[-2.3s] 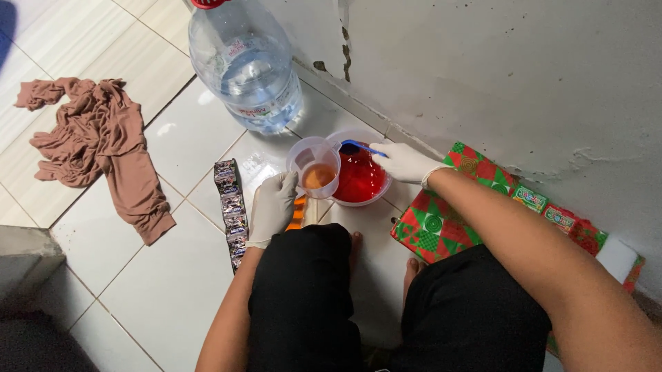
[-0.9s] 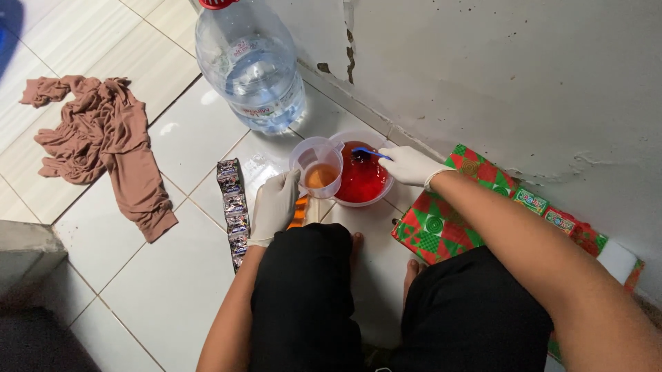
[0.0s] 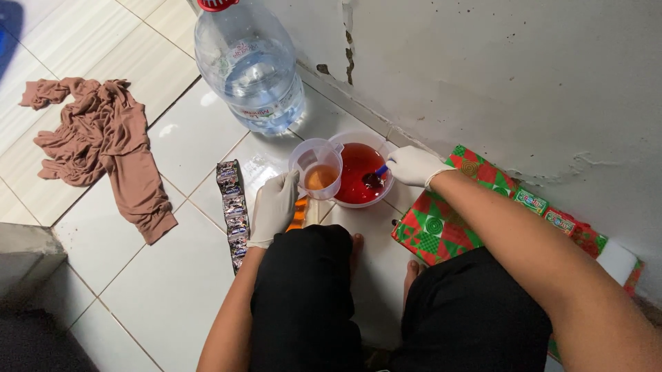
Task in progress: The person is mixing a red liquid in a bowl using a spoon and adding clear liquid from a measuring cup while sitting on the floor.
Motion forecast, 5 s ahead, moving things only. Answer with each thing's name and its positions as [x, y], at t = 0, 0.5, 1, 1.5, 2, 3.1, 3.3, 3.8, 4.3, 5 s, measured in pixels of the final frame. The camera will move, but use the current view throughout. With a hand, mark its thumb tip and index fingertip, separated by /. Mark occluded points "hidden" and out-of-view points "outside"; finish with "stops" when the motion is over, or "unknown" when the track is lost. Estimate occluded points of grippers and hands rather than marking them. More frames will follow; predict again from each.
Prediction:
blue plastic spoon: [380, 173] [359, 157] [372, 183] [379, 177] [379, 151] [380, 173] [381, 172] [392, 144] [397, 118] [362, 135]
right hand: [391, 163]/[395, 173] [380, 165]/[369, 161] [390, 177]/[394, 182] [395, 169]/[402, 170] [398, 151]/[402, 154] [396, 167]/[404, 172] [400, 166]/[407, 171] [422, 141]/[420, 145] [449, 124]/[439, 121] [414, 145]/[406, 136]

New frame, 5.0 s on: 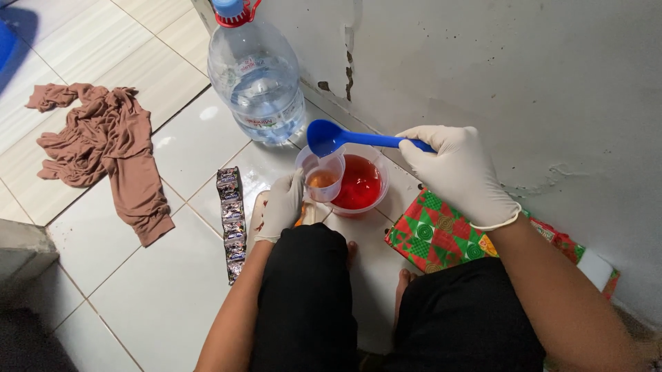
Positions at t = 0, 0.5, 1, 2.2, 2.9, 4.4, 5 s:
blue plastic spoon: [360, 138] [353, 141] [351, 139] [357, 137] [380, 158] [378, 164] [385, 140]
right hand: [406, 148]/[399, 141] [400, 151]/[394, 143] [404, 149]/[395, 141] [407, 146]/[399, 139] [410, 157]/[405, 156] [399, 158]/[401, 170] [428, 142]/[418, 146]

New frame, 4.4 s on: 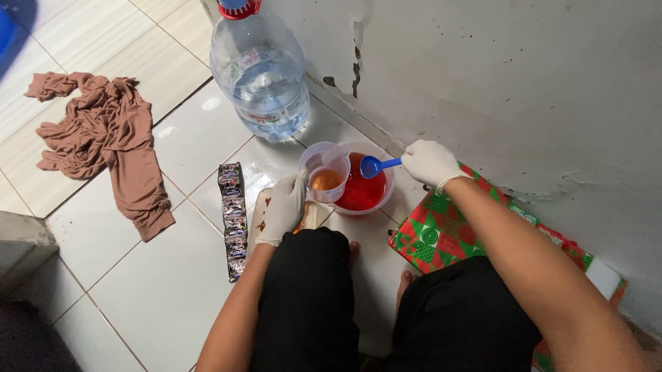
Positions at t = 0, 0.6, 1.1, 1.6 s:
blue plastic spoon: [386, 164] [396, 141] [381, 141] [363, 159]
right hand: [408, 160]/[410, 172] [441, 145]/[429, 149] [433, 151]/[420, 147] [410, 166]/[394, 166]

